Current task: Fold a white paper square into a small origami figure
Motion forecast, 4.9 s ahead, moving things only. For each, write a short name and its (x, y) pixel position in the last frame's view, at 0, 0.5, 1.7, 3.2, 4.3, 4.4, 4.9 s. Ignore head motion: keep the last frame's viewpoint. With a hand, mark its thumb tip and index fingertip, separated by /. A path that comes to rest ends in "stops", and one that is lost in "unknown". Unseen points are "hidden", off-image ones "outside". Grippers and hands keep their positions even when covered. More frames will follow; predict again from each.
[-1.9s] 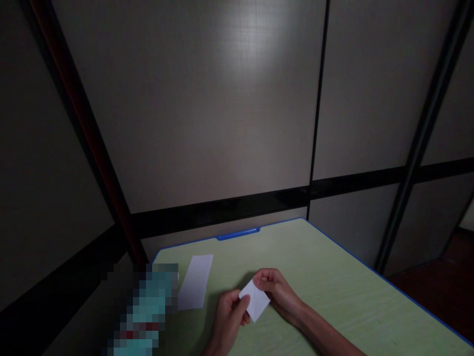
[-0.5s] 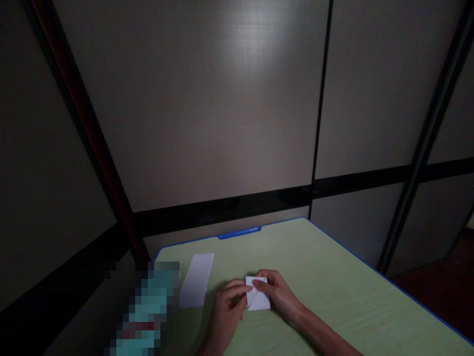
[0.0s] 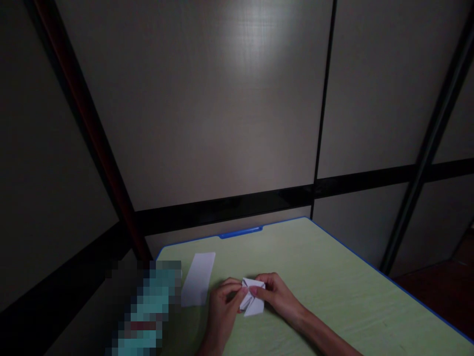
folded white paper square: (253, 296) (253, 302) (249, 294) (252, 298) (243, 290) stops
left hand: (248, 289)/(250, 294) (247, 290)/(243, 297) (244, 286)/(239, 291) (247, 288)/(239, 306) (249, 287)/(250, 289) (247, 284)/(249, 288) (246, 284)/(248, 294)
right hand: (250, 289)/(253, 295) (249, 296)/(252, 302) (248, 292)/(250, 303) (248, 296)/(249, 302) (250, 295)/(254, 275) (249, 300)/(251, 276) (252, 292)/(248, 287)

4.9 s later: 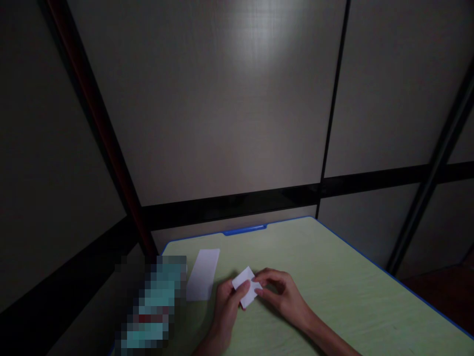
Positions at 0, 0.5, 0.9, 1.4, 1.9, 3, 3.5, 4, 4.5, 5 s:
folded white paper square: (247, 287) (251, 291) (254, 292) (257, 297) (255, 299) (258, 301) (256, 297) (259, 288) (262, 291) (264, 296)
left hand: (251, 281)/(253, 291) (256, 288)/(257, 290) (256, 287)/(258, 294) (259, 292)/(256, 302) (261, 293)/(261, 299) (263, 293)/(262, 298) (261, 292)/(259, 297) (252, 282)/(250, 272) (258, 292)/(262, 282) (259, 293)/(261, 299)
right hand: (257, 289)/(254, 284) (257, 286)/(258, 289) (259, 282)/(261, 287) (258, 279)/(262, 286) (258, 282)/(261, 288) (257, 281)/(267, 295) (258, 279)/(266, 293) (261, 274)/(267, 288) (260, 279)/(262, 287) (258, 281)/(262, 292)

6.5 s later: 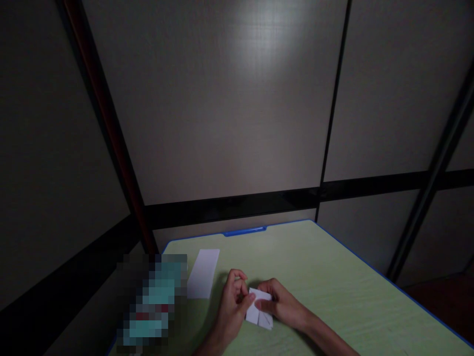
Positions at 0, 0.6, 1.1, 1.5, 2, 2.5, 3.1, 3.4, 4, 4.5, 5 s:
folded white paper square: (260, 308) (261, 308) (259, 306) (260, 305) (260, 304) (259, 297) (251, 292) (252, 292) (252, 291) (253, 292) (253, 296)
left hand: (256, 293)/(247, 280) (259, 296)/(251, 308) (248, 280)/(251, 303) (256, 291)/(249, 306) (259, 293)/(253, 305) (250, 284)/(252, 295) (259, 289)/(259, 290) (258, 289)/(260, 292) (257, 290)/(260, 293) (260, 290)/(260, 294) (256, 293)/(261, 293)
right hand: (255, 305)/(262, 306) (257, 307)/(260, 309) (255, 301)/(254, 309) (255, 300)/(256, 307) (259, 303)/(254, 304) (257, 296)/(256, 301) (256, 285)/(264, 292) (257, 287)/(262, 280) (257, 284)/(261, 287) (259, 280)/(258, 281) (260, 290)/(259, 285)

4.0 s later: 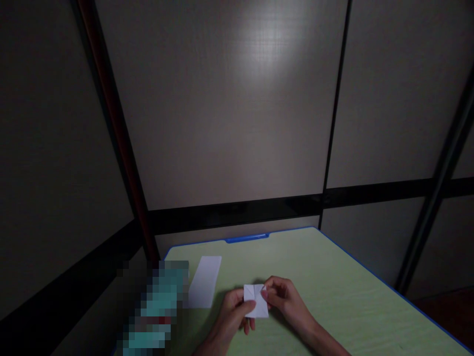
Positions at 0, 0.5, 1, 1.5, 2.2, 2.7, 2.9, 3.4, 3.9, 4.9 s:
folded white paper square: (256, 301) (257, 302) (256, 306) (257, 310) (257, 307) (255, 308) (255, 307) (254, 306) (254, 304) (254, 301)
left hand: (260, 300)/(264, 303) (263, 300)/(263, 304) (259, 303)/(265, 303) (261, 304)/(265, 308) (262, 302)/(266, 310) (259, 305)/(265, 315) (258, 305)/(264, 316) (256, 306)/(261, 314) (259, 298)/(261, 310) (259, 296)/(261, 305)
right hand: (260, 294)/(265, 297) (263, 289)/(262, 290) (263, 300)/(262, 295) (264, 303)/(263, 300) (263, 297)/(264, 294) (262, 302)/(263, 301) (263, 301)/(262, 299) (266, 301)/(264, 299) (266, 301)/(265, 298) (261, 290)/(267, 297)

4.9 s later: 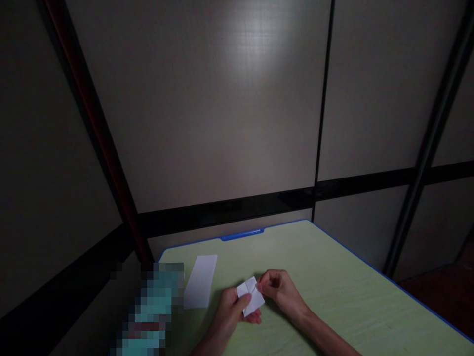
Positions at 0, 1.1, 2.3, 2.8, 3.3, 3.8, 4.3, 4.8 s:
folded white paper square: (250, 297) (246, 298) (249, 295) (252, 298) (253, 297) (251, 295) (251, 295) (256, 306)
left hand: (254, 291)/(257, 300) (253, 289)/(256, 302) (254, 289)/(261, 298) (256, 293)/(260, 294) (259, 293)/(264, 300) (256, 291)/(261, 296) (255, 289)/(258, 287) (258, 297)/(261, 300)
right hand: (256, 286)/(263, 291) (255, 289)/(259, 293) (260, 275)/(261, 293) (257, 285)/(263, 295) (255, 288)/(259, 296) (264, 271)/(262, 284) (256, 283)/(261, 289) (267, 292)/(263, 288)

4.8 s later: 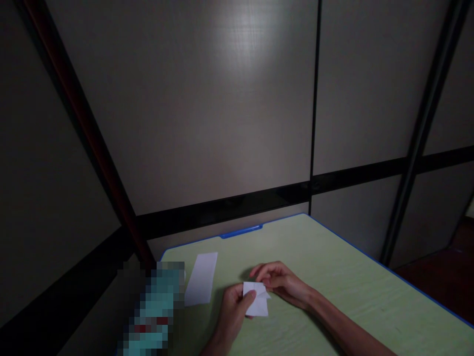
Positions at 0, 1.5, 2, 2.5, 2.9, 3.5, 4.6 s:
folded white paper square: (256, 299) (259, 306) (260, 305) (258, 302) (258, 299) (244, 283) (247, 288)
left hand: (258, 290)/(262, 293) (262, 296)/(264, 301) (262, 295)/(265, 302) (261, 290)/(262, 300) (264, 292)/(265, 299) (247, 278)/(249, 278) (249, 278)/(253, 280)
right hand: (266, 284)/(262, 281) (264, 293)/(260, 292) (262, 290)/(262, 291) (255, 284)/(260, 288) (256, 281)/(258, 287) (252, 290)/(252, 273) (260, 287)/(255, 280)

